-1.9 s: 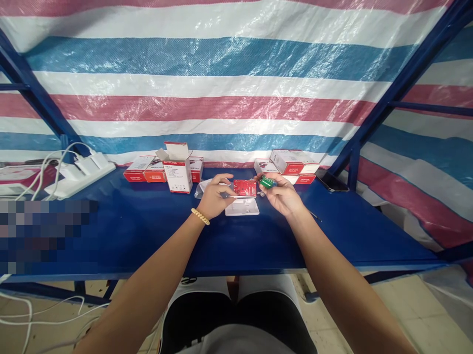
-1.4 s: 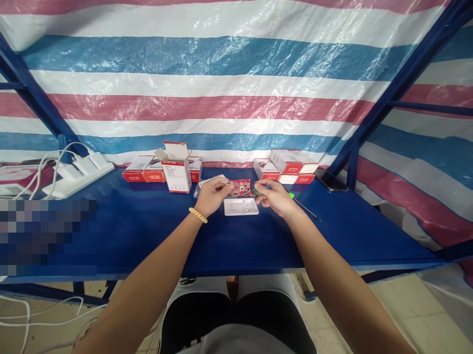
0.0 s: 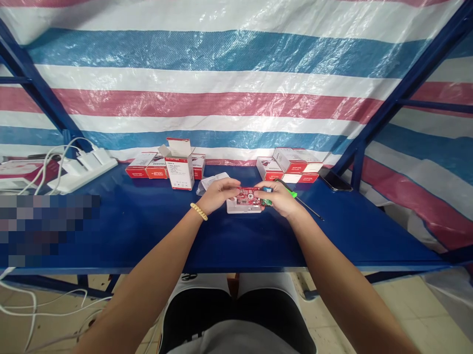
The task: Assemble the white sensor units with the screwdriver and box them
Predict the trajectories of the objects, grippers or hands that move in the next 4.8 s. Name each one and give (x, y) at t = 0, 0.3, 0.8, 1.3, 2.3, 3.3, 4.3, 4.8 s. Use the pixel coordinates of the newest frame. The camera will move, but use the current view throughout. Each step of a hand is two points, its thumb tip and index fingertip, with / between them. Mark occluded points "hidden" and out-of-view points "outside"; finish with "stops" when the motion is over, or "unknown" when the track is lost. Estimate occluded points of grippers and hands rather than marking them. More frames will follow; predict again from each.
red circuit board with green module: (248, 197) (252, 198) (251, 195) (251, 195) (247, 203) (245, 204) stops
left hand: (241, 192)/(241, 186) (237, 216)/(237, 191) (240, 208)/(241, 176) (248, 209)/(249, 180) (245, 214)/(248, 198) (243, 213)/(246, 204) (236, 211)/(246, 201) (236, 213)/(247, 203)
right hand: (252, 193)/(253, 190) (254, 192)/(256, 188) (257, 189)/(257, 186) (251, 188)/(255, 188) (254, 192)/(255, 193) (256, 194)/(253, 194) (257, 213)/(247, 202) (254, 214)/(252, 207)

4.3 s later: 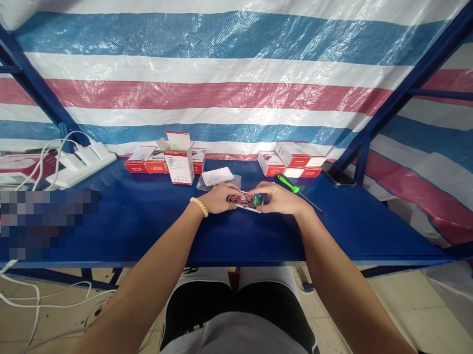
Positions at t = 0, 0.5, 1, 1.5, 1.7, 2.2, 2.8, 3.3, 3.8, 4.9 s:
left hand: (236, 206)/(246, 196) (237, 208)/(247, 198) (241, 208)/(245, 200) (245, 207)/(243, 200) stops
right hand: (258, 207)/(247, 197) (254, 209)/(253, 202) (252, 191)/(253, 188) (252, 196)/(254, 198) (255, 210)/(254, 199) (260, 204)/(254, 198) (257, 204)/(256, 200) (257, 206)/(250, 199) stops

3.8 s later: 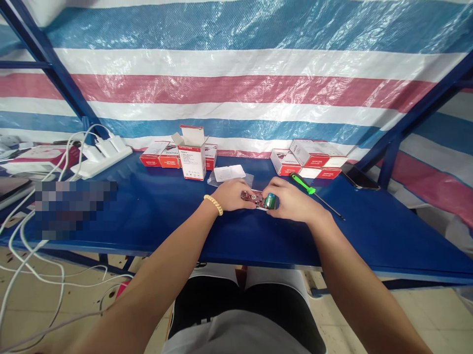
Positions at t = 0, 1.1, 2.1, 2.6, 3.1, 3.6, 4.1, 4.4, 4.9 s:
right hand: (269, 210)/(263, 201) (268, 207)/(262, 197) (268, 205)/(265, 197) (269, 209)/(265, 200) (269, 201)/(265, 198) (269, 196)/(264, 189) (265, 197)/(265, 197) (263, 200)/(263, 195) (265, 205)/(264, 198)

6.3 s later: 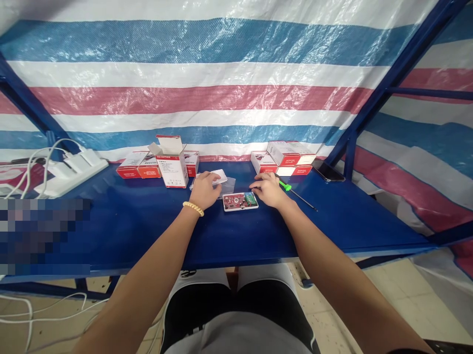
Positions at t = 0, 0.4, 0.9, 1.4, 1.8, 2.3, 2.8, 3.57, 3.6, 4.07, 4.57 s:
green and black screwdriver: (287, 187) (287, 187) (287, 187) (284, 184) (286, 174) (295, 163) (270, 173) (266, 172) (266, 172) (276, 171) (255, 157)
left hand: (218, 184)/(219, 179) (231, 186)/(233, 181) (241, 187)/(241, 188) (221, 182)/(226, 180) (228, 185)/(231, 183) (228, 183)/(232, 182) (230, 183)/(233, 181) (230, 183)/(231, 186) (231, 184)/(231, 186) (235, 193)/(231, 182) (236, 215)/(235, 201)
right hand: (253, 188)/(249, 189) (247, 183)/(247, 186) (239, 184)/(239, 189) (274, 181)/(275, 174) (279, 173)/(282, 168) (302, 155)/(312, 158) (276, 165)/(288, 163) (270, 165)/(283, 161) (270, 165)/(283, 160) (282, 159)/(293, 156) (256, 145)/(269, 124)

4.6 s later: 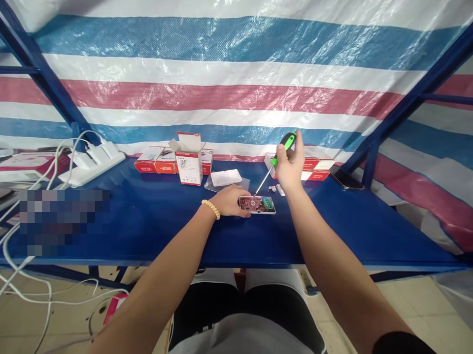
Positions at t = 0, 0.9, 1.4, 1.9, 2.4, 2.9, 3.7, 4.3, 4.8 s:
green and black screwdriver: (276, 158) (279, 167) (277, 167) (278, 168) (272, 170) (270, 172) stops
left hand: (251, 216)/(250, 201) (257, 205)/(255, 206) (253, 204)/(249, 206) (254, 215)/(254, 197) (254, 218)/(254, 203) stops
right hand: (278, 146)/(293, 125) (282, 153)/(295, 138) (280, 155)/(298, 137) (281, 155)/(298, 137) (272, 159)/(289, 139) (271, 163)/(288, 138) (281, 158)/(282, 137) (272, 160)/(280, 138) (268, 160)/(279, 141)

